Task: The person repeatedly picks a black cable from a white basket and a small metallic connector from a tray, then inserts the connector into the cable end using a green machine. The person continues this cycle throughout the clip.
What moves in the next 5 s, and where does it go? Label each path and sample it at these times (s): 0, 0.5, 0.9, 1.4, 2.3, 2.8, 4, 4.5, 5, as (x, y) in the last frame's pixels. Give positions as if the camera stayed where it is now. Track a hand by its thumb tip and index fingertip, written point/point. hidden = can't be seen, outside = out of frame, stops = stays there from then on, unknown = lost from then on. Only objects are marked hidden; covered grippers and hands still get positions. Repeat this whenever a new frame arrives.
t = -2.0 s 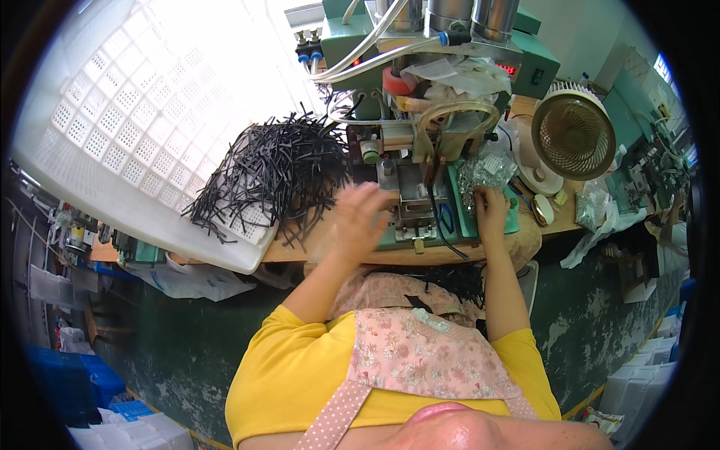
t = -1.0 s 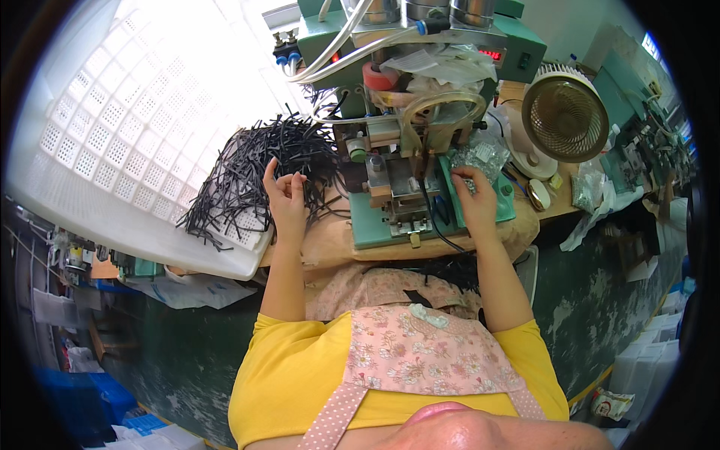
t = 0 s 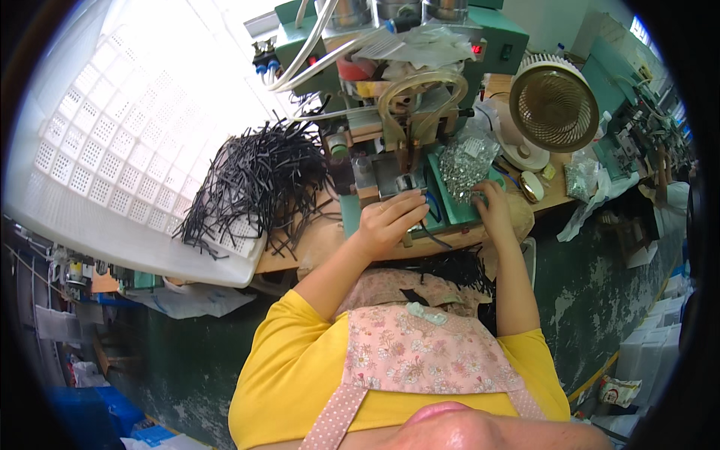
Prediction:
black cable: hidden hidden hidden (290, 224) (430, 234) (430, 226) (425, 222) hidden hidden
black cable: hidden hidden hidden hidden hidden hidden (309, 177) (426, 235) (431, 230)
left hand: (417, 216)/(424, 205) (339, 205)/(332, 190) (314, 209)/(315, 202) (286, 219)/(284, 221) (417, 219)/(426, 208) (409, 222)/(414, 209) (305, 179)/(305, 163) (415, 220)/(426, 208) (419, 218)/(427, 206)
right hand: (477, 192)/(477, 187) (462, 180)/(462, 176) (461, 182)/(462, 177) (449, 181)/(449, 174) (477, 172)/(481, 166) (466, 181)/(465, 176) (434, 176)/(435, 167) (421, 175)/(429, 167) (465, 186)/(463, 179)

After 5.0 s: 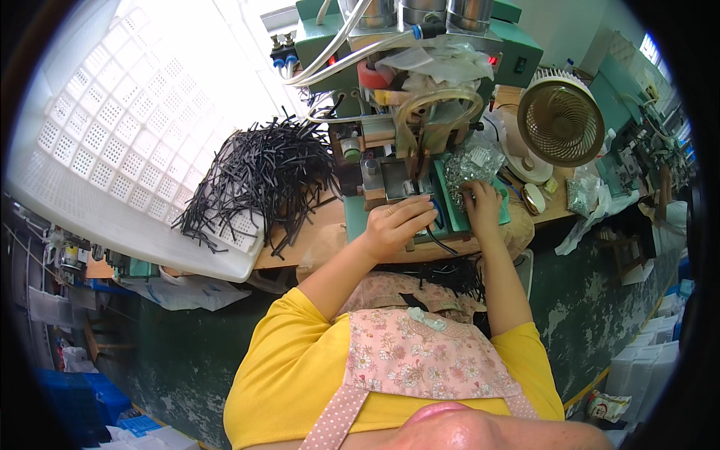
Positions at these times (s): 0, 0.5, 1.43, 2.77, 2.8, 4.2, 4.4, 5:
black cable: hidden hidden (295, 176) (427, 226) (427, 226) hidden hidden hidden
left hand: (423, 223)/(433, 211) (324, 200)/(321, 196) (304, 176)/(301, 165) (331, 184)/(327, 174) (322, 182)/(317, 175) (375, 203)/(377, 187) (422, 221)/(430, 209) (423, 222)/(429, 209)
right hand: (469, 194)/(468, 187) (469, 190)/(469, 184) (439, 182)/(441, 174) (469, 188)/(468, 184) (468, 188)/(468, 184) (413, 181)/(422, 172) (447, 177)/(455, 170) (472, 195)/(474, 186)

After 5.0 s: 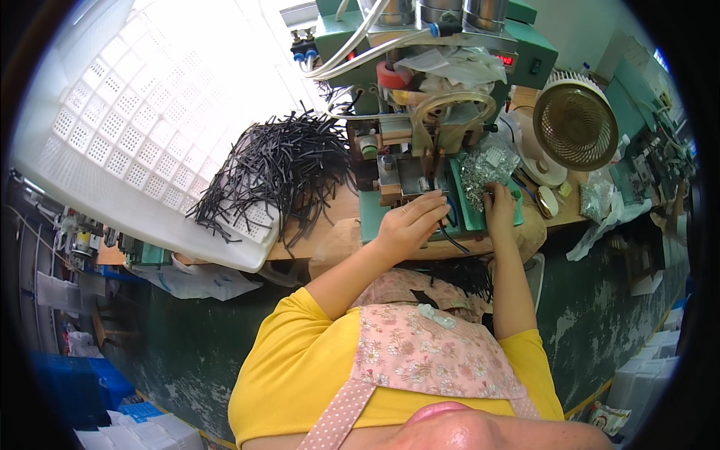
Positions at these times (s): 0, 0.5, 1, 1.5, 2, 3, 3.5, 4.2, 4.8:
black cable: hidden hidden hidden (349, 199) (439, 232) (442, 225) (442, 225) hidden hidden
black cable: hidden hidden hidden hidden hidden hidden (278, 142) (361, 185) (446, 236)
left hand: (436, 219)/(444, 206) (318, 160)/(316, 151) (307, 151)/(306, 146) (332, 170)/(347, 168) (436, 193)/(450, 200) (294, 151)/(295, 147) (281, 142)/(279, 140) (409, 213)/(417, 201) (441, 223)/(447, 214)
right hand: (486, 195)/(488, 187) (486, 190)/(486, 185) (480, 192)/(483, 188) (437, 179)/(442, 171) (493, 179)/(499, 172) (481, 191)/(480, 184) (475, 192)/(479, 188) (433, 177)/(442, 170) (483, 194)/(485, 186)

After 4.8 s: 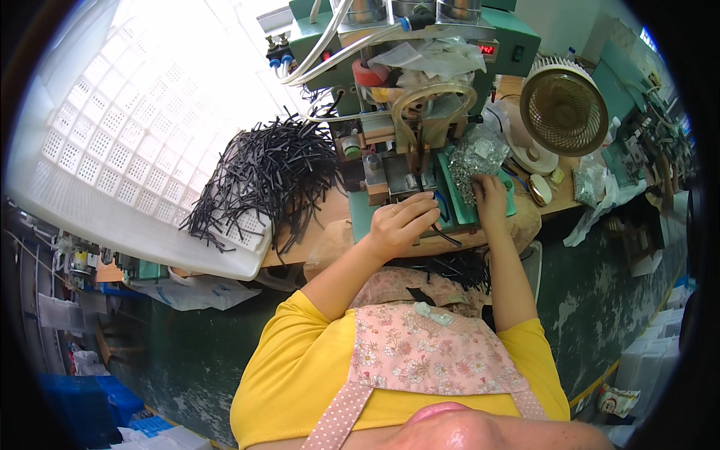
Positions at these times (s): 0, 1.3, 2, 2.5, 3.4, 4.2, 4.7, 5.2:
black cable: hidden (309, 171) (435, 235) (441, 228) (441, 224) hidden hidden hidden
black cable: hidden hidden hidden hidden (262, 162) (354, 134) (438, 234) (434, 232)
left hand: (432, 219)/(437, 210) (301, 175)/(298, 157) (430, 216)/(437, 205) (418, 214)/(425, 205) (265, 158)/(270, 158) (362, 151)/(369, 139) (431, 217)/(437, 207) (428, 218)/(433, 208)
right hand: (474, 186)/(475, 178) (454, 176)/(453, 170) (462, 170)/(468, 163) (475, 181)/(474, 175) (476, 180)/(476, 177) (417, 174)/(427, 170) (465, 169)/(470, 161) (467, 183)/(467, 174)

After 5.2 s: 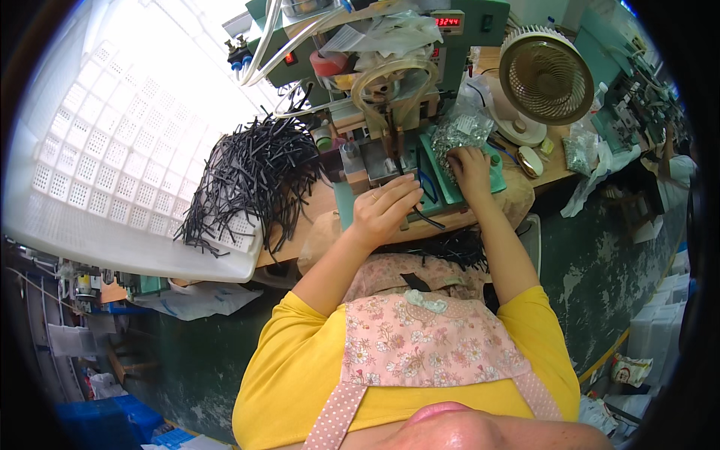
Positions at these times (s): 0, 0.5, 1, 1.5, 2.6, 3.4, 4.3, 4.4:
black cable: hidden hidden hidden (293, 169) (423, 202) (421, 203) hidden hidden
black cable: hidden hidden hidden hidden hidden (251, 172) (415, 216) (422, 214)
left hand: (413, 201)/(416, 190) (373, 231)/(370, 225) (300, 179)/(287, 170) (292, 169)/(282, 157) (392, 196)/(393, 185) (260, 163)/(254, 165) (406, 200)/(412, 187) (415, 202)/(420, 188)
right hand: (453, 161)/(452, 153) (458, 159)/(459, 153) (452, 163)/(454, 158) (407, 158)/(409, 146) (460, 160)/(458, 154) (456, 162)/(455, 157) (408, 155)/(416, 144) (437, 149)/(443, 139)

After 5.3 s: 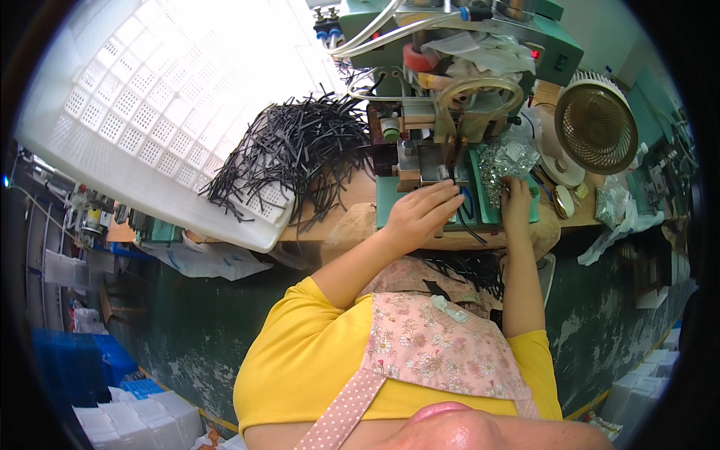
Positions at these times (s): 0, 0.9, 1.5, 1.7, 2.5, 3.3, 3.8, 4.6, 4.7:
black cable: hidden (309, 170) (390, 173) (461, 227) (465, 229) (455, 218) (455, 218) hidden hidden
black cable: hidden hidden hidden hidden hidden (310, 172) (376, 169) (452, 217) (462, 225)
left hand: (442, 210)/(451, 196) (310, 161)/(310, 165) (389, 170)/(396, 161) (449, 210)/(460, 200) (453, 222)/(464, 207) (314, 175)/(314, 177) (371, 170)/(376, 160) (432, 182)/(436, 168) (454, 204)/(463, 192)
right hand: (505, 189)/(505, 178) (498, 182)/(501, 179) (451, 169)/(459, 161) (454, 167)/(464, 159) (490, 185)/(489, 176) (502, 185)/(505, 182) (454, 169)/(461, 161) (450, 166)/(459, 162) (465, 168)/(474, 161)

